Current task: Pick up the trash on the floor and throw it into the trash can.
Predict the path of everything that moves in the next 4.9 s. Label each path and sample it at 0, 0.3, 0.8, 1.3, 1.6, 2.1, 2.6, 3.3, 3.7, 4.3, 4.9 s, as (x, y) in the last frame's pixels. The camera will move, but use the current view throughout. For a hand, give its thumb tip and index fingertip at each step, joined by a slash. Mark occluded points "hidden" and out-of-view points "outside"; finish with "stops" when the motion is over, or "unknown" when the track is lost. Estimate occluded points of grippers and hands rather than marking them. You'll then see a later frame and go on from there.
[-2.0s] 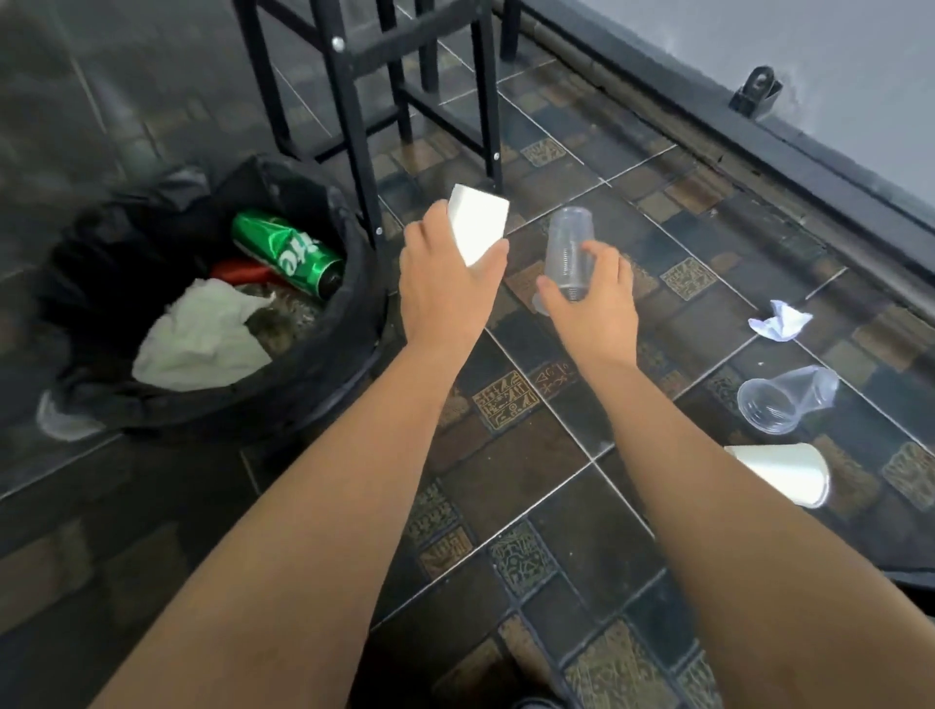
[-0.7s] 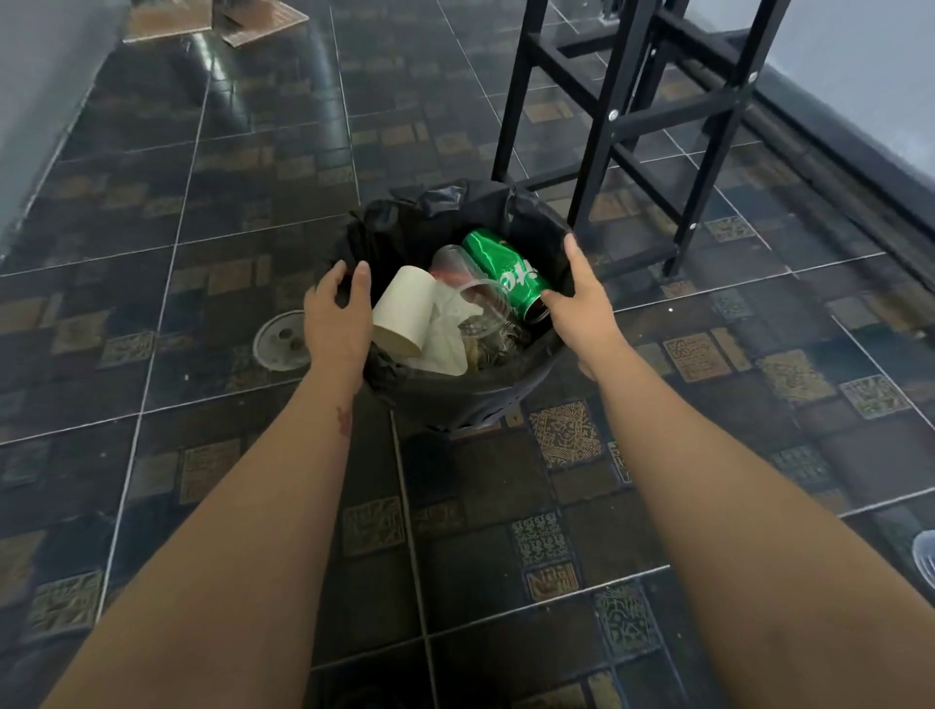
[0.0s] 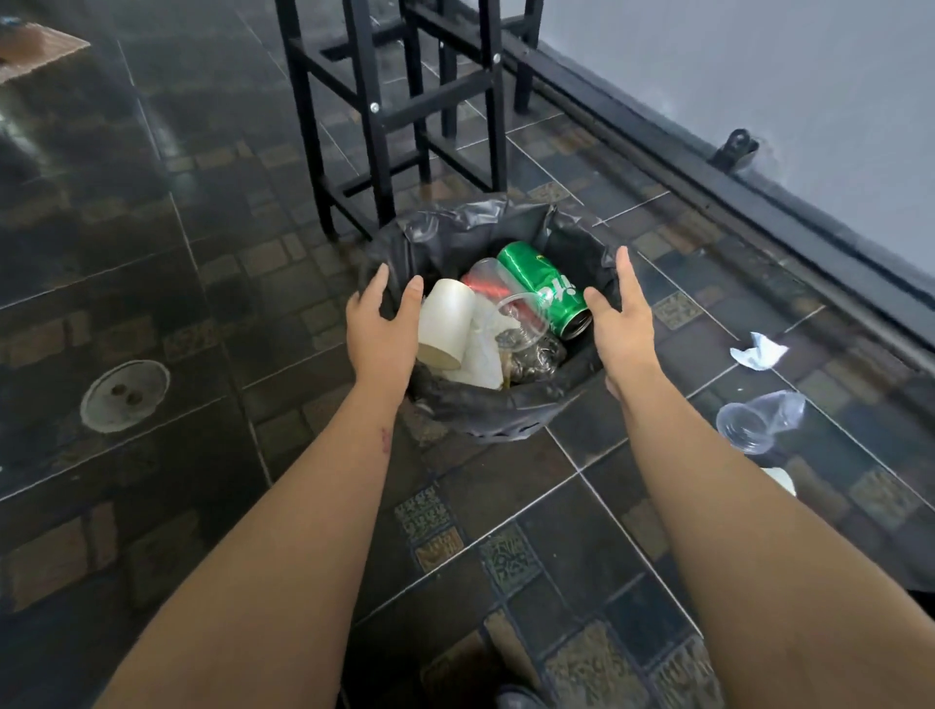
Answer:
trash can with black liner: (494, 314) (579, 287) (594, 233) (579, 222) stops
white paper cup: (444, 323) (533, 292) (551, 229) (546, 214) stops
clear plastic cup: (505, 300) (594, 273) (607, 218) stops
crushed clear plastic cup: (758, 421) (758, 421) (758, 421) (758, 421) (758, 421) (758, 421) (779, 420) (778, 295) (658, 130) (563, 211) (563, 211)
white paper cup: (779, 479) (779, 479) (779, 479) (779, 479) (779, 479) (779, 479) (753, 464) (805, 362) (773, 167) (631, 212) (650, 218)
left hand: (414, 276)/(384, 262) (504, 241)/(484, 222) (529, 176)/(516, 160) (540, 184)/(533, 162) (623, 234)/(614, 211) (746, 395)/(741, 358) (784, 437)/(807, 394) (793, 309)/(782, 245) (676, 146)/(638, 89) (613, 181)/(592, 154) (664, 183)/(652, 152)
right hand: (587, 290)/(621, 248) (682, 274)/(715, 243) (691, 236)/(727, 214) (689, 234)/(722, 215) (734, 299)/(767, 284) (758, 456)/(832, 468) (726, 460)/(785, 476) (816, 370)/(834, 388) (799, 180)/(832, 180) (648, 212)/(677, 198) (746, 240)/(759, 226)

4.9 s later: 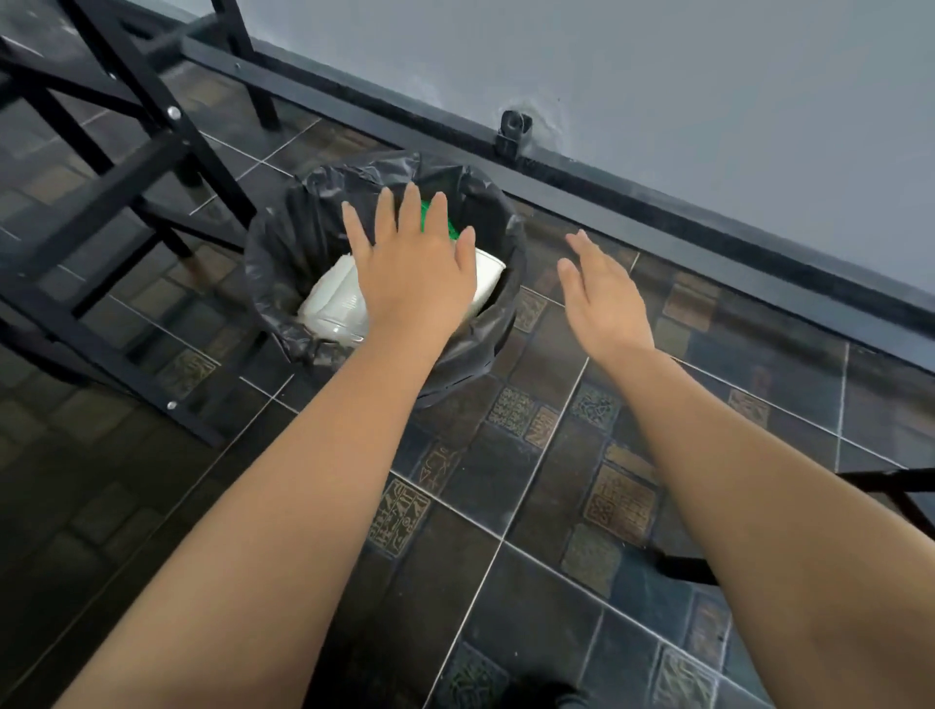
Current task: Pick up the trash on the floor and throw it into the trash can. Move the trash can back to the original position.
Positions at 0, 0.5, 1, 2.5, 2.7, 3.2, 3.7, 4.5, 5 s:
trash can with black liner: (383, 275) (383, 275) (383, 275) (383, 275) (393, 278) (396, 281) (405, 236) hidden hidden
crushed clear plastic cup: (339, 310) (339, 310) (339, 310) (339, 310) (347, 299) (354, 302) (289, 206) hidden hidden
white paper cup: (484, 278) (484, 278) (484, 278) (484, 278) (448, 286) (454, 281) (544, 134) hidden hidden
crumpled white paper: (615, 326) (615, 326) (608, 321) (438, 212) (459, 232) (455, 234) (552, 50) hidden hidden
left hand: (460, 230)/(432, 192) (547, 270)/(528, 216) (545, 265)/(525, 211) (259, 233)/(255, 227) (247, 245)/(258, 241) (281, 249)/(278, 231) (117, 116)/(105, 42) unknown
right hand: (567, 261)/(571, 234) (620, 336)/(629, 324) (596, 337)/(598, 311) (459, 216)/(438, 198) (490, 221)/(488, 196) (505, 246)/(508, 203) (649, 68)/(645, 19) unknown

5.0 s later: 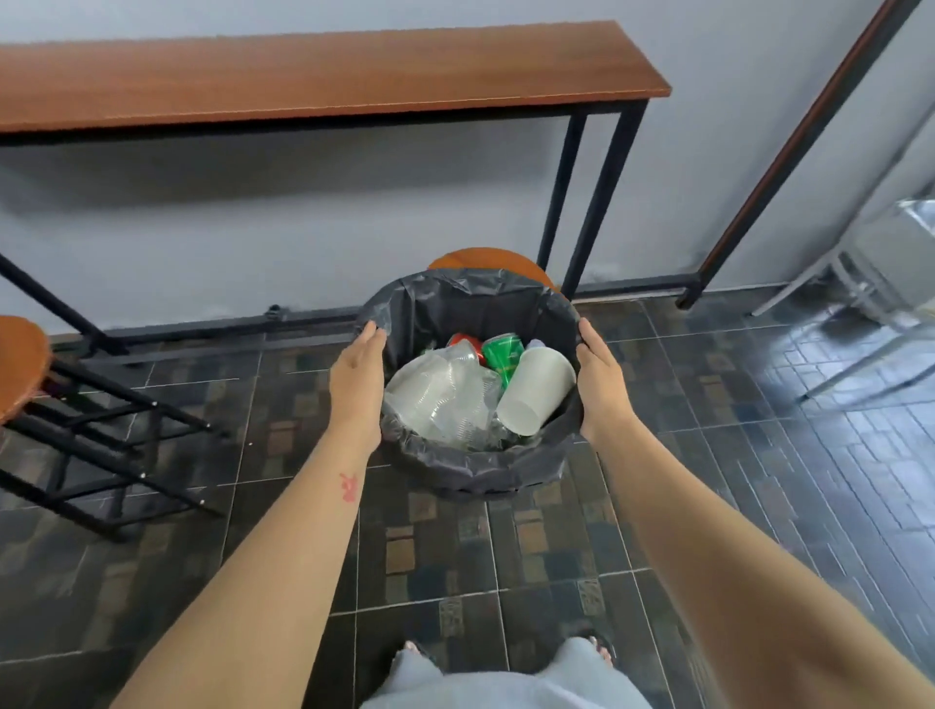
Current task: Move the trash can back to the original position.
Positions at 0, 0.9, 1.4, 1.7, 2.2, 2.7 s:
trash can with black liner: (475, 377) (733, 289) (690, 266) (657, 290) (616, 315) (609, 316)
crushed clear plastic cup: (438, 395) (698, 304) (668, 281) (638, 304) (602, 328) (597, 329)
white paper cup: (535, 390) (773, 314) (722, 276) (681, 295) (636, 319) (630, 321)
crumpled white paper: (535, 346) (788, 269) (726, 243) (682, 268) (636, 298) (630, 300)
left hand: (382, 331)/(375, 318) (688, 242)/(676, 243) (655, 231)/(641, 243) (619, 267)/(615, 273) (588, 300)/(580, 306) (583, 309)/(572, 310)
right hand: (583, 351)/(582, 324) (816, 288)/(819, 273) (745, 256)/(740, 246) (699, 278)/(694, 269) (648, 301)/(646, 296) (639, 302)/(643, 294)

